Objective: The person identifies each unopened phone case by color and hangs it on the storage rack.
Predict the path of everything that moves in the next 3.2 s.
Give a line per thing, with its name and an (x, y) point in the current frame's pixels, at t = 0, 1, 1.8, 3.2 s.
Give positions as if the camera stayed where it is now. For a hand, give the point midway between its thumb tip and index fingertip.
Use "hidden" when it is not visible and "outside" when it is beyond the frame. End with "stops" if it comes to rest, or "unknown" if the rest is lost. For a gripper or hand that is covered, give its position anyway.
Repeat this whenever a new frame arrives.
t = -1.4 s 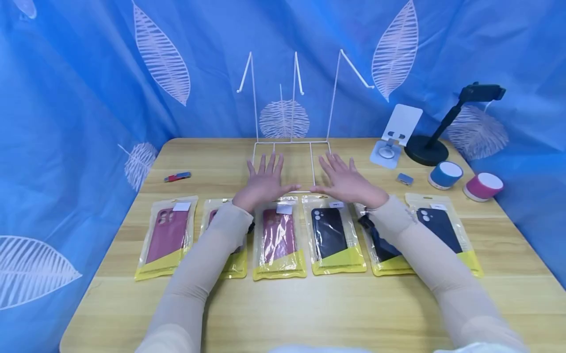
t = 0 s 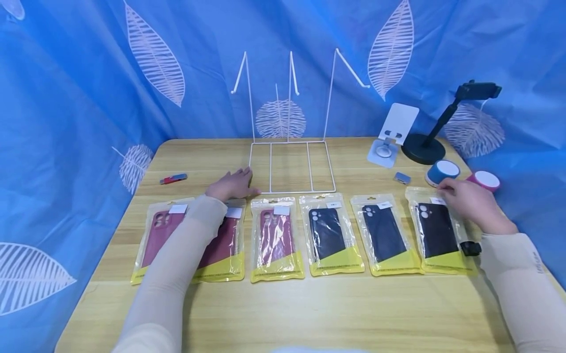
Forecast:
black phone case in yellow packaging: (439, 230) (386, 152) (352, 123) (329, 88)
right hand: (441, 192) (414, 113) (371, 78) (350, 49)

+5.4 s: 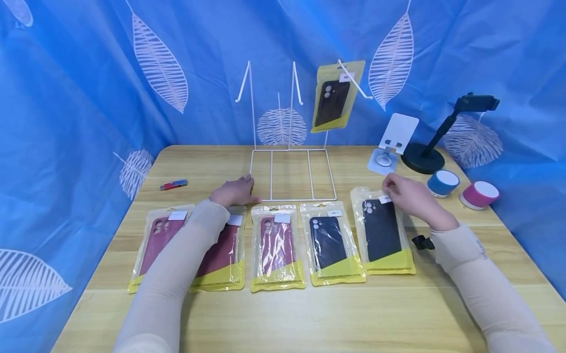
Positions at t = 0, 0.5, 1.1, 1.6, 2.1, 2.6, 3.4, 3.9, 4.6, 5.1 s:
black phone case in yellow packaging: (382, 231) (380, 199) (361, 139) (355, 135) (345, 117) (338, 109) (336, 104) stops
right hand: (387, 189) (396, 163) (392, 95) (380, 91) (369, 80) (362, 69) (357, 61) (363, 90) (338, 203) (344, 209)

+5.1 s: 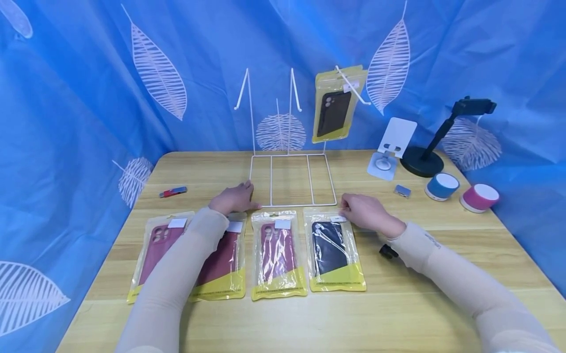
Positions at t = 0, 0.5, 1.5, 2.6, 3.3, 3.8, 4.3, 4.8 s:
black phone case in yellow packaging: (332, 248) (335, 232) (357, 149) (341, 119) (337, 112) stops
right hand: (343, 213) (353, 190) (397, 107) (371, 82) (369, 76) (332, 183) (329, 204) (330, 205)

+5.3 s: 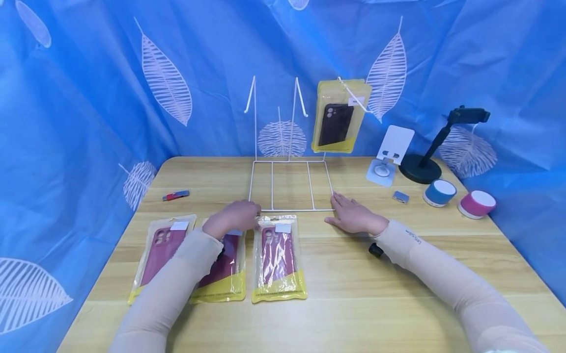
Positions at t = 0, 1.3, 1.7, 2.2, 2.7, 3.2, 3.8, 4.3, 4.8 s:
pink phone case in yellow packaging: (278, 257) (306, 161) (301, 151) (299, 131) (296, 118) (297, 114) (306, 110) stops
left hand: (259, 223) (282, 116) (282, 109) (280, 94) (278, 85) (279, 82) (272, 121) (233, 214) (219, 224)

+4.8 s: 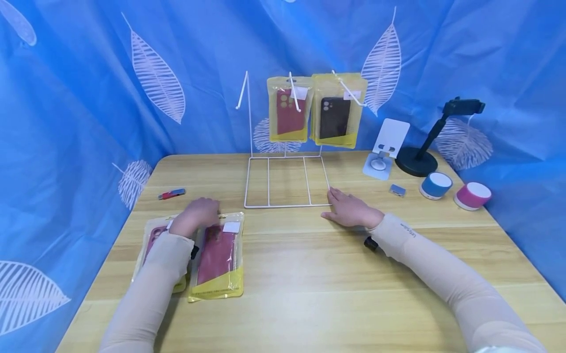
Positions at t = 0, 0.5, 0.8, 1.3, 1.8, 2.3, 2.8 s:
pink phone case in yellow packaging: (218, 255) (227, 238) (253, 209) (294, 169) (303, 148) (299, 145) (297, 130)
left hand: (215, 222) (224, 196) (243, 173) (279, 132) (291, 111) (290, 109) (289, 97)

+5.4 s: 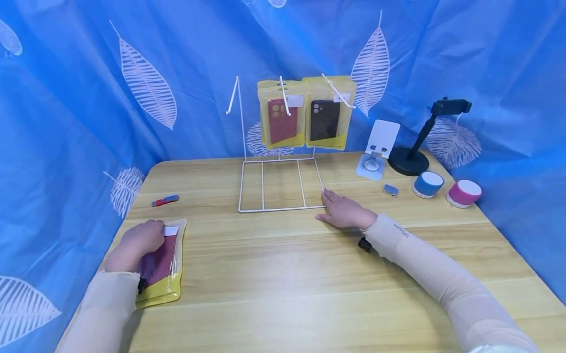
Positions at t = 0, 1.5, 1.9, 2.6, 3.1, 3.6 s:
pink phone case in yellow packaging: hidden (239, 217) (281, 171) (291, 143) (286, 126) (286, 124)

